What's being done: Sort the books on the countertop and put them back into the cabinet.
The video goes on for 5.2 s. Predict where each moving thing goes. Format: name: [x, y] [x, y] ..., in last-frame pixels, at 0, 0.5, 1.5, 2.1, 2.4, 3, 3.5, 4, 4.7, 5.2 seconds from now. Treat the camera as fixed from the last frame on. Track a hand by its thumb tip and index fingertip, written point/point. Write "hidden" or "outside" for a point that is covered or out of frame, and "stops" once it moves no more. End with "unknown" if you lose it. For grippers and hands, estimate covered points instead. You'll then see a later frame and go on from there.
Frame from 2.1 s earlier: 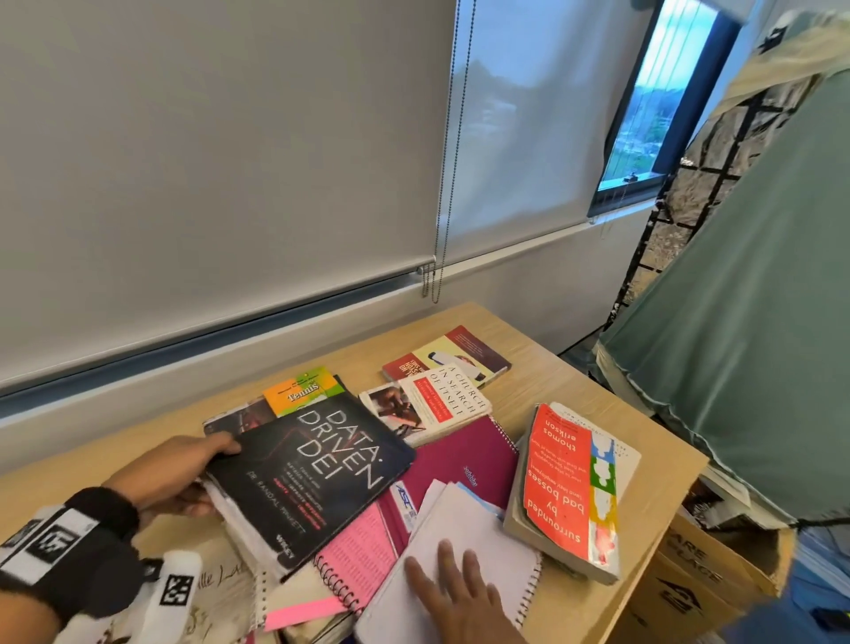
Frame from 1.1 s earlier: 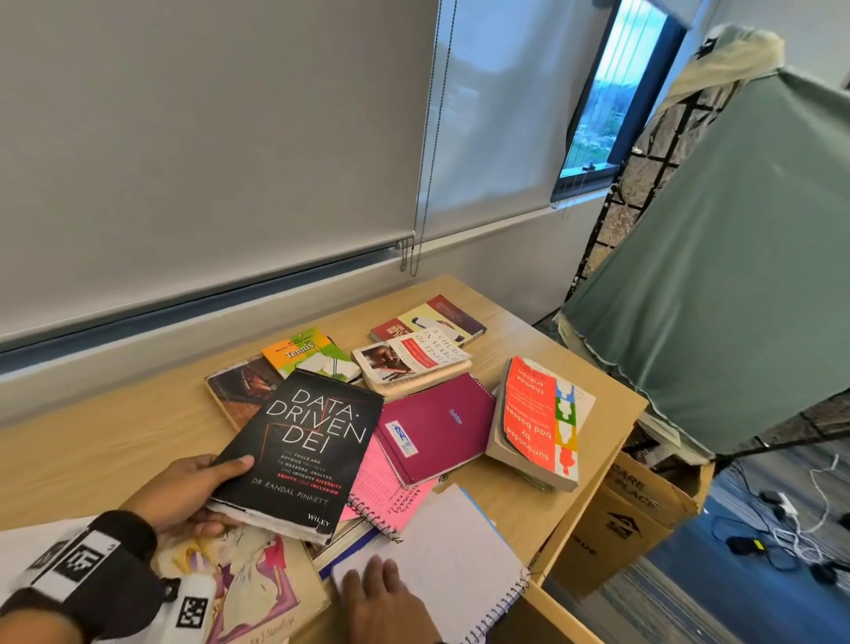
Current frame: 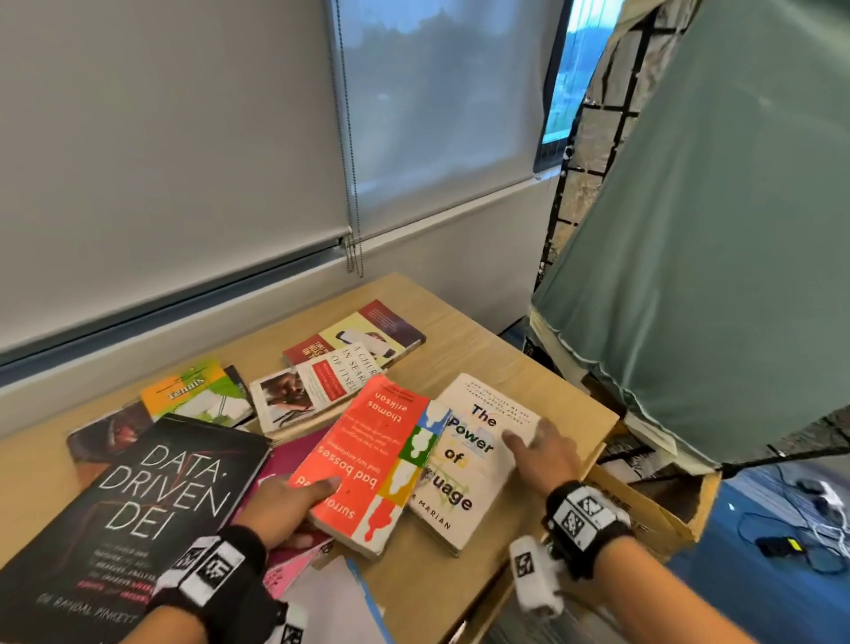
black Data-Driven DEI book: [126, 531] [126, 531] [188, 506] [160, 543] outside hidden outside outside hidden outside
cream The Power of Language book: [467, 458] [469, 491] [555, 472] [356, 487] [162, 570] outside outside outside outside outside
red Surrounded by Bad Bosses book: [372, 461] [377, 457] [389, 448] stops
left hand: [341, 480]/[332, 491] [345, 475]/[335, 498] [194, 484]/[133, 457] [108, 516]/[71, 529] outside unknown
right hand: [502, 431]/[537, 419] [499, 470]/[538, 462] [566, 460]/[569, 455] [371, 460]/[362, 455] [148, 551]/[151, 551] unknown

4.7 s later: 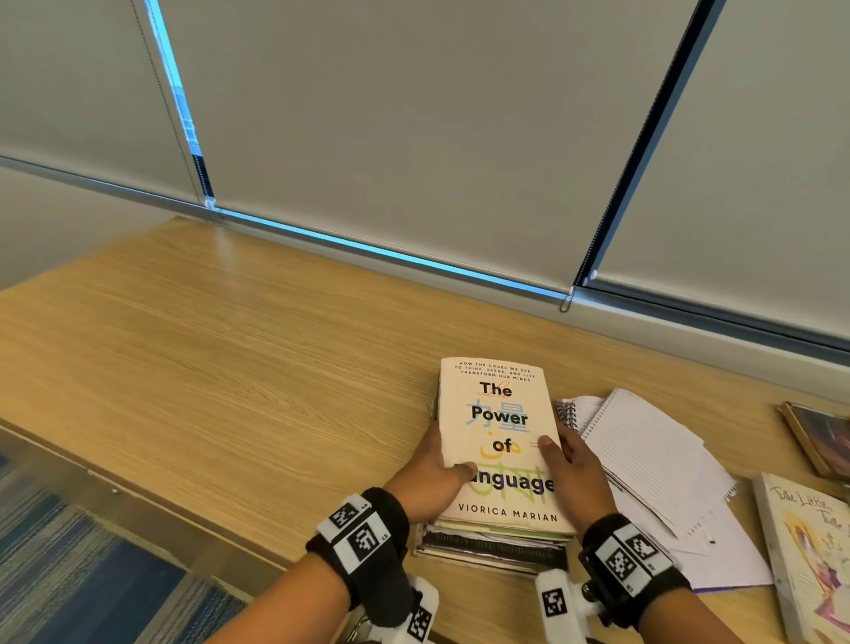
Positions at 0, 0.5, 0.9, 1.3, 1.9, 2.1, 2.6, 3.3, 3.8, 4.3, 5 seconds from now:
cream The Power of Language book: [501, 445] [494, 440] [488, 439] [469, 434] stops
dark Robert Harris book: [491, 554] [489, 550] [494, 555] [581, 546] [745, 529] stops
left hand: [473, 463]/[459, 413] [462, 457]/[453, 410] [470, 466]/[459, 419] [632, 491]/[637, 464] outside outside outside outside [801, 552]/[787, 547] [838, 560]/[773, 504] outside/[775, 494]
right hand: [543, 439]/[539, 426] [536, 437]/[535, 416] [537, 438]/[543, 413] [651, 523]/[647, 503] outside outside outside outside outside outside outside

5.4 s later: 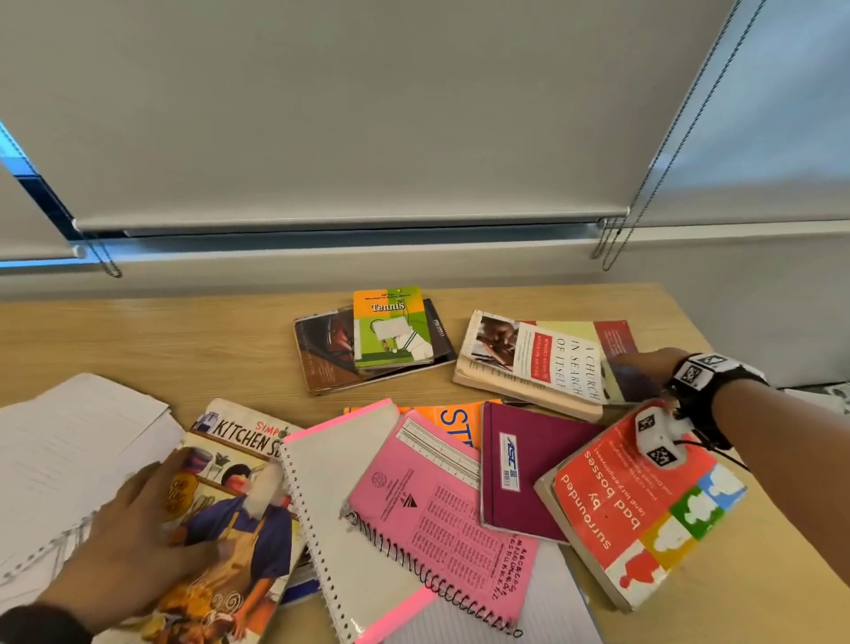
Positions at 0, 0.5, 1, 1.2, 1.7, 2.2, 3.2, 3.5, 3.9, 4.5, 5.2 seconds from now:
Kitchen Secrets cookbook: [226, 520] [227, 507] [234, 507] [236, 506] [231, 513] [227, 534] [227, 534] [227, 534] [227, 534] [229, 528] outside
maroon and yellow Anti-Korupsyon manual: [595, 352] [600, 359] [615, 374] [603, 352] [667, 271] [160, 377] outside outside outside stops
left hand: [234, 552]/[192, 453] [237, 548]/[188, 452] [230, 550]/[188, 461] [233, 548]/[192, 457] [235, 539]/[187, 443] outside/[47, 530] outside outside outside outside outside
right hand: [608, 365]/[637, 376] [590, 369]/[579, 315] [607, 352]/[607, 332] [614, 330]/[620, 310] [682, 211]/[713, 192] [151, 277]/[168, 296] outside outside outside [190, 631]/[267, 585] outside

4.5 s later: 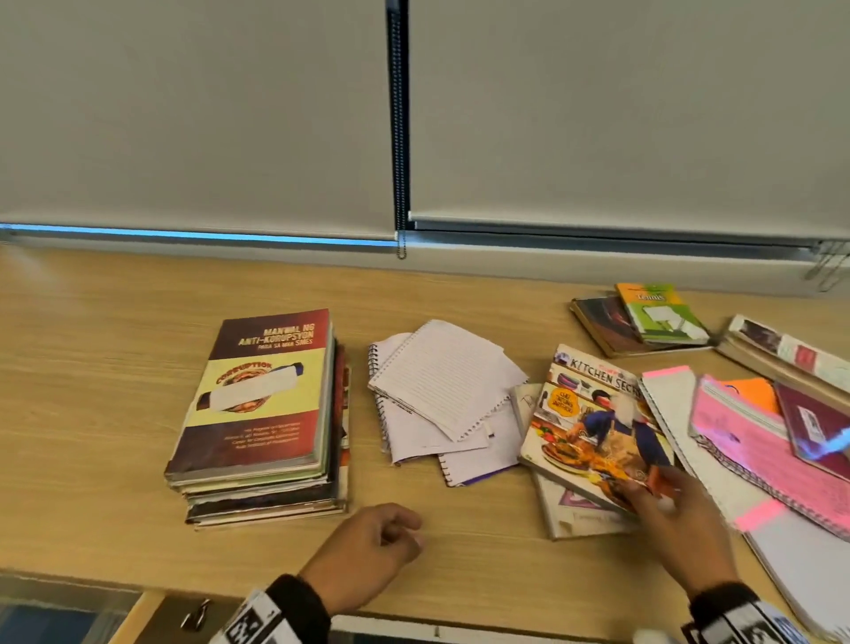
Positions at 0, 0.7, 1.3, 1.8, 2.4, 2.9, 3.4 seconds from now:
cream The Power of Language book: [259, 483] [259, 483] [259, 483] [259, 483] [266, 479] [288, 486] [273, 450]
Kitchen Secrets cookbook: [600, 432] [575, 423] [74, 398] [138, 464] [125, 465] stops
maroon and yellow Anti-Korupsyon manual: [255, 392] [255, 392] [255, 392] [252, 391] [251, 390] [266, 392] [306, 419]
dark Robert Harris book: [266, 509] [266, 509] [266, 509] [266, 509] [271, 502] [293, 506] [335, 546]
cream A Pinch of Love cookbook: hidden hidden hidden hidden hidden [197, 393] [247, 459]
left hand: [426, 536]/[427, 529] [465, 464]/[456, 453] outside [66, 468]/[62, 442] [227, 392]/[239, 389] [230, 390]/[235, 406] [249, 448]/[259, 445]
right hand: [622, 483]/[655, 469] [651, 443]/[617, 407] [197, 401]/[193, 371] [311, 379]/[313, 409] [278, 374]/[299, 391] [310, 390]/[312, 402] [297, 414]/[347, 440]

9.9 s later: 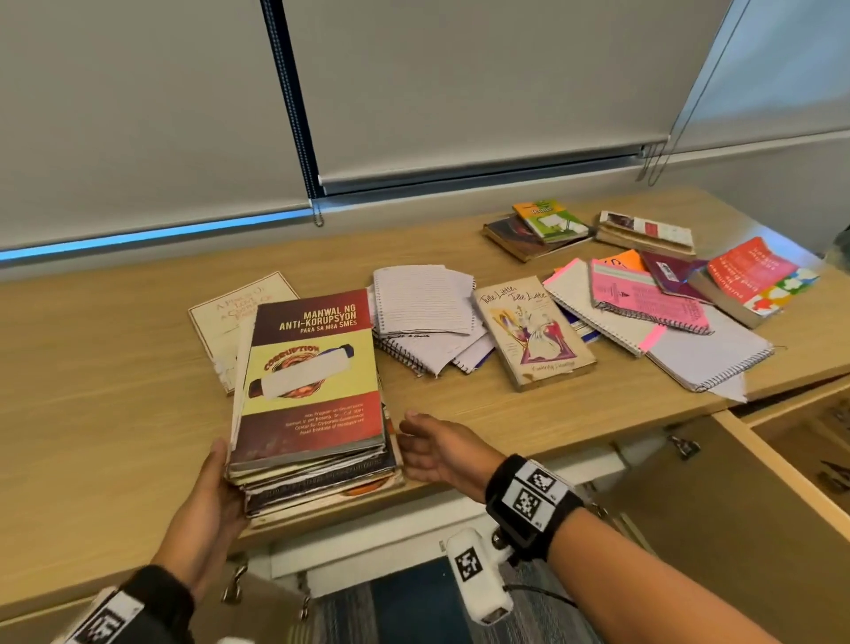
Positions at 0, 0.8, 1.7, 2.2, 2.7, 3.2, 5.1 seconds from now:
cream The Power of Language book: [243, 365] [246, 382] [245, 370] [245, 372] [240, 373] [257, 416] [451, 594]
maroon and yellow Anti-Korupsyon manual: [308, 376] [309, 387] [309, 388] [311, 391] [312, 394] [346, 440] [511, 612]
dark Robert Harris book: [319, 486] [325, 497] [320, 502] [314, 506] [331, 505] [380, 556] outside
left hand: [224, 438]/[247, 436] [223, 503]/[239, 492] [214, 390]/[263, 406] [242, 396]/[275, 391] [253, 419]/[280, 409] [302, 468]/[319, 465] [473, 643]/[474, 643]
right hand: [406, 416]/[396, 425] [417, 447]/[398, 443] [380, 384]/[362, 392] [385, 374]/[359, 386] [346, 371]/[364, 362] [377, 420]/[382, 437] [538, 595]/[520, 605]

